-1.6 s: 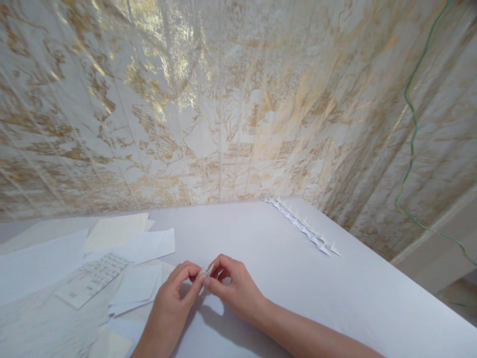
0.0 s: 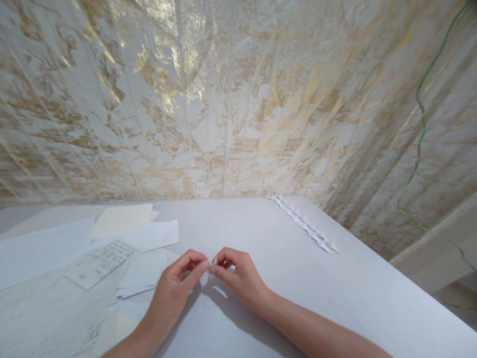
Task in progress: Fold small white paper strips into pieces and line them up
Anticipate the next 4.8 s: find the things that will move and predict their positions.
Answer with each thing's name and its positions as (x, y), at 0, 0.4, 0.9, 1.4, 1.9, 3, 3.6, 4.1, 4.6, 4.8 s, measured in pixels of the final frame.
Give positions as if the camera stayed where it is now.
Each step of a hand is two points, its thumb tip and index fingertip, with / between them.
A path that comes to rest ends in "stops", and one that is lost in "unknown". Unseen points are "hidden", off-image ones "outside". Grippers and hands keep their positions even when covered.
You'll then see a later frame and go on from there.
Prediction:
left hand: (207, 262)/(205, 268) (208, 261)/(207, 270) (209, 261)/(206, 271) (211, 265)/(205, 279) (213, 263)/(211, 277) (205, 260)/(202, 263) (206, 260)/(204, 264) (205, 259)/(202, 266) stops
right hand: (208, 268)/(213, 274) (207, 264)/(211, 272) (210, 261)/(214, 269) (210, 262)/(216, 268) (211, 257)/(217, 267) (206, 255)/(211, 263) (206, 254)/(207, 262) (205, 258)/(201, 263) stops

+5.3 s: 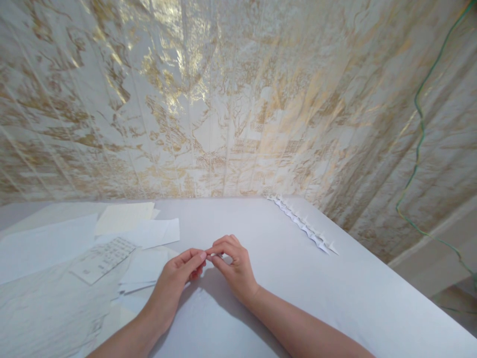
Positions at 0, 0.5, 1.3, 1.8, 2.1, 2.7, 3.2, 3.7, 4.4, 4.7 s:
left hand: (207, 252)/(207, 265) (207, 251)/(206, 263) (207, 259)/(203, 270) (204, 252)/(200, 262) (202, 250)/(197, 266) (200, 251)/(196, 267) (207, 256)/(200, 270) (204, 252)/(201, 266) (205, 254)/(202, 260) (205, 255)/(202, 260)
right hand: (206, 253)/(202, 257) (209, 250)/(207, 257) (207, 253)/(210, 262) (208, 255)/(212, 243) (211, 256)/(210, 256) (210, 262)/(203, 261) (209, 254)/(213, 255) (216, 243)/(216, 244) (207, 253)/(211, 258) (209, 254)/(215, 257)

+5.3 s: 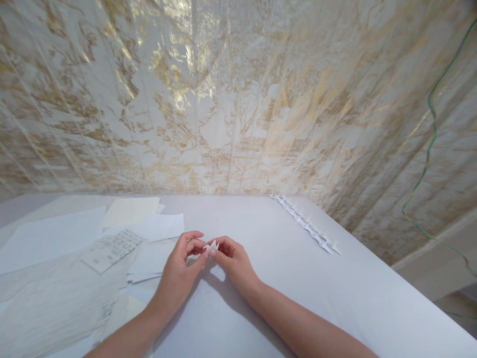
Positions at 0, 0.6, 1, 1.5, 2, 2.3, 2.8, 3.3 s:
left hand: (210, 248)/(203, 239) (216, 254)/(209, 266) (217, 257)/(207, 268) (217, 257)/(208, 268) (214, 252)/(203, 264) (214, 254)/(201, 265) (211, 256)/(210, 266) (214, 260)/(210, 270)
right hand: (208, 253)/(211, 248) (213, 248)/(214, 255) (216, 247)/(218, 256) (216, 246)/(219, 256) (219, 241)/(220, 240) (218, 242)/(220, 243) (214, 252)/(216, 241) (216, 251)/(217, 252)

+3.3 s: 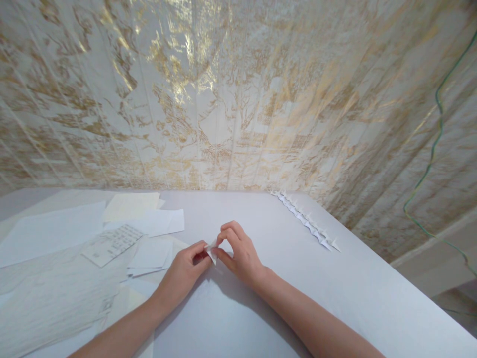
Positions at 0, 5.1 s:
right hand: (216, 246)/(217, 247) (264, 196)/(259, 191)

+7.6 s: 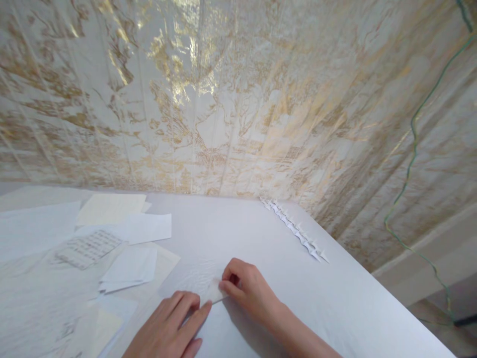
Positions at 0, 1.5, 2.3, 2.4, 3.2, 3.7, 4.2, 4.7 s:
paper square with handwriting: (212, 290) (215, 287) (219, 286) (220, 287) (220, 307) (218, 297) (217, 286) (216, 286)
left hand: (195, 337)/(211, 311) (199, 341)/(214, 302) (197, 348)/(203, 308) (195, 347)/(204, 308) (196, 348)/(211, 304) outside/(210, 314) (202, 344)/(215, 302) (200, 342)/(212, 301)
right hand: (226, 286)/(225, 290) (229, 281)/(218, 277) (247, 290)/(224, 269) (244, 290)/(223, 274) (229, 295)/(220, 308) (230, 300)/(232, 312) (231, 285)/(225, 274) (232, 283)/(223, 283)

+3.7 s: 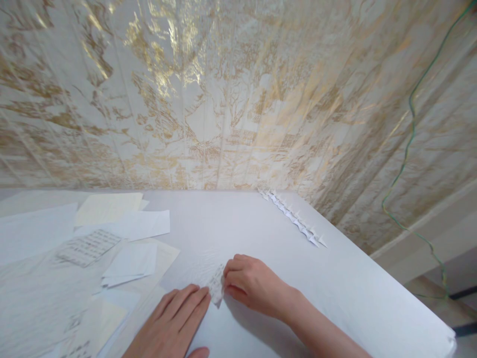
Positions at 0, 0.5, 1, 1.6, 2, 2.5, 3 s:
paper square with handwriting: (216, 285) (215, 275) (215, 275) (218, 274) (222, 274) (219, 296) (214, 284)
left hand: (202, 343)/(211, 301) (205, 329)/(215, 290) (203, 327)/(212, 290) (207, 332)/(216, 291) (205, 329)/(212, 294) (202, 333)/(216, 292) (204, 340)/(209, 303)
right hand: (230, 288)/(232, 298) (231, 274)/(225, 264) (232, 272)/(223, 272) (234, 282)/(220, 258) (243, 283)/(222, 261) (227, 280)/(224, 293) (222, 272)/(224, 272)

